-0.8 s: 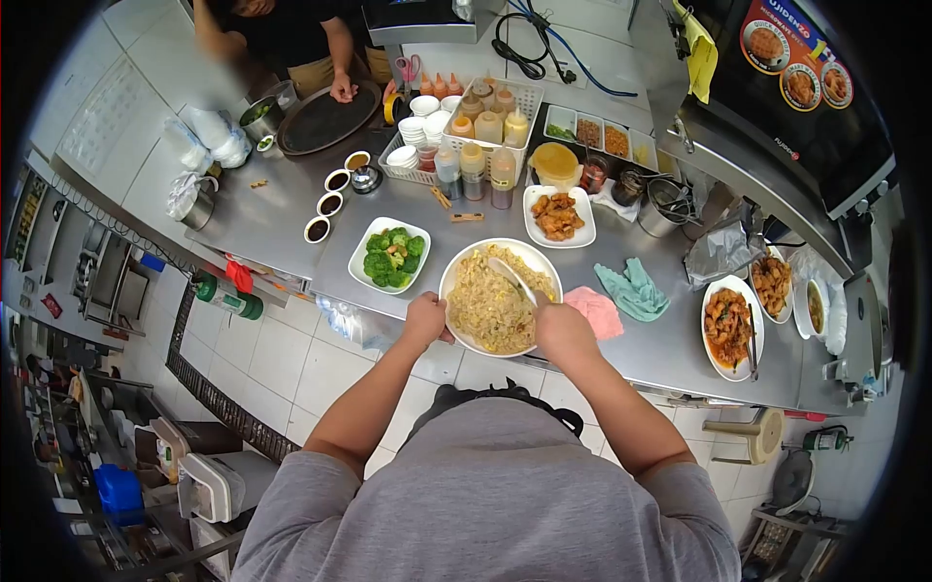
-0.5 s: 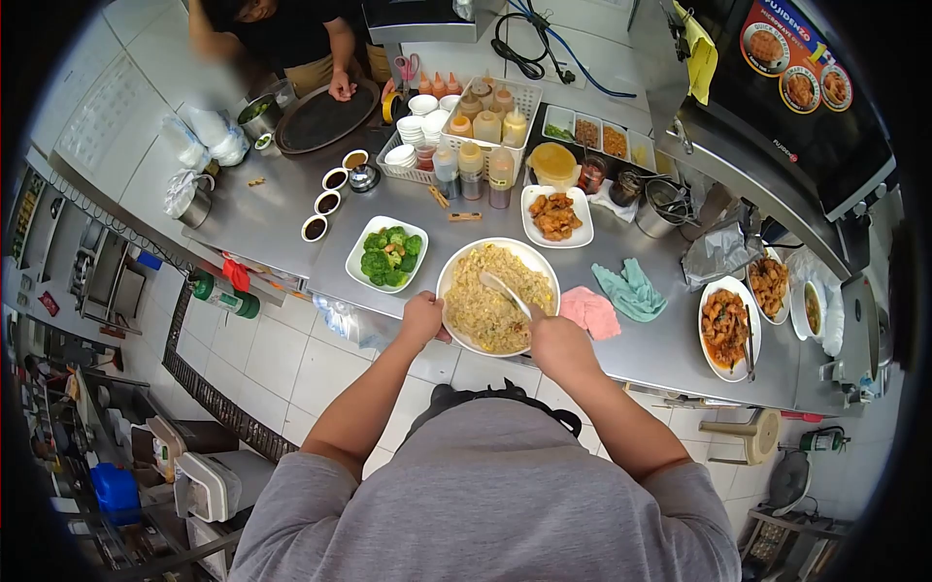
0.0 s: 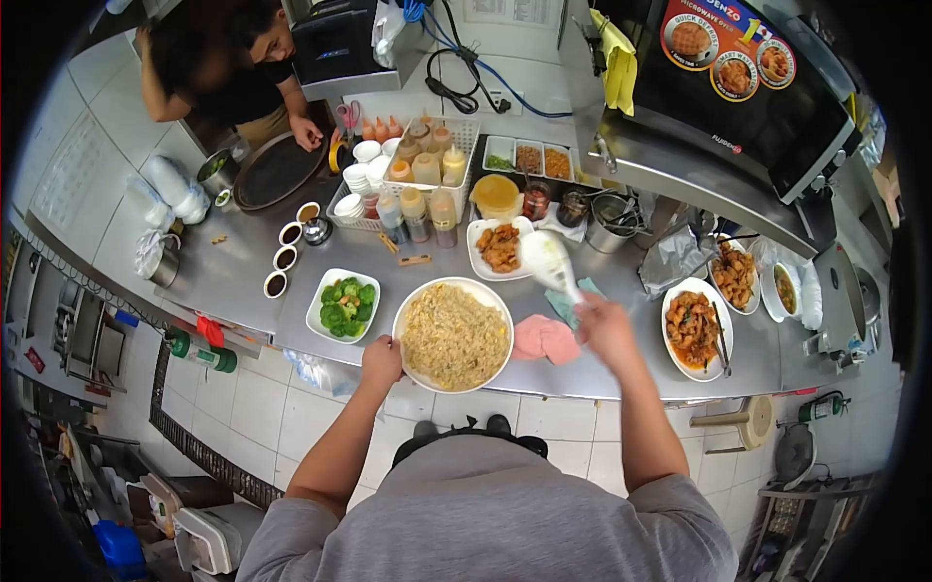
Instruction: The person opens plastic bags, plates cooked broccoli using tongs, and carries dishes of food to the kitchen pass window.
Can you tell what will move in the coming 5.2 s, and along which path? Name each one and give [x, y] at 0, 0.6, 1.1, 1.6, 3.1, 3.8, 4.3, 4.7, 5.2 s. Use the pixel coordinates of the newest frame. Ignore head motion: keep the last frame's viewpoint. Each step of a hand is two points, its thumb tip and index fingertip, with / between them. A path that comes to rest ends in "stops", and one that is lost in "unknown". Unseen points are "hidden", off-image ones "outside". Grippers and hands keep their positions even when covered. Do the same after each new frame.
large white bowl of fried rice: [453, 335] [452, 333] [462, 341] [452, 357] [454, 329] [454, 329] [434, 327] [397, 319] [355, 311]
white square dish of broccoli: [344, 306] [344, 306] [344, 306] [344, 306] [344, 306] [344, 306] [339, 305] [253, 303] [209, 266]
white plastic rice paddle: [552, 268] [616, 223] stops
pink cloth: [545, 339] [545, 339] [520, 305] [460, 294] [523, 368] [569, 309] stops
left hand: [397, 337]/[397, 343] [395, 334]/[397, 336] [409, 323]/[410, 313] [433, 306]/[437, 301] [451, 375]/[458, 377] [300, 317]/[275, 304] [315, 326]/[317, 316] [249, 332]/[248, 324] [210, 284]/[224, 290]
right hand: [577, 308]/[576, 297] [557, 303]/[572, 278] [523, 309]/[524, 295] [457, 294]/[457, 290] [519, 364]/[519, 362] [524, 341]/[530, 335] [481, 352]/[482, 349] [435, 352]/[436, 345] [386, 347]/[390, 334]

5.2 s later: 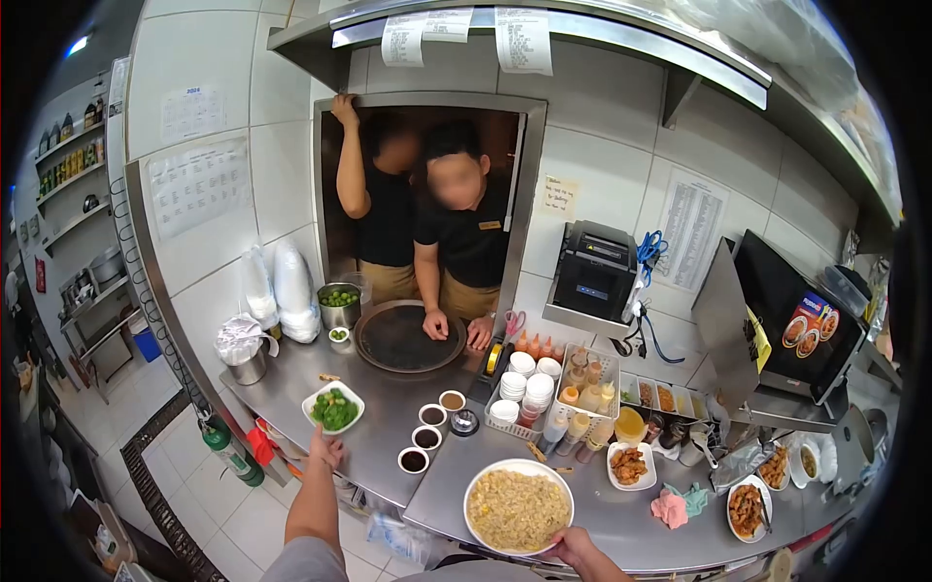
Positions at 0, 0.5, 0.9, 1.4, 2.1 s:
large white bowl of fried rice: [518, 508] [404, 470] [323, 474] [329, 444] [340, 402]
left hand: [322, 425]/[329, 435] [343, 471]/[376, 463] [283, 489]/[302, 474] [299, 455]/[315, 441] [307, 399]/[329, 401]
right hand: [552, 539]/[545, 528] [448, 500]/[441, 494] [478, 497]/[468, 495] [586, 513]/[578, 514] [596, 523]/[589, 523]

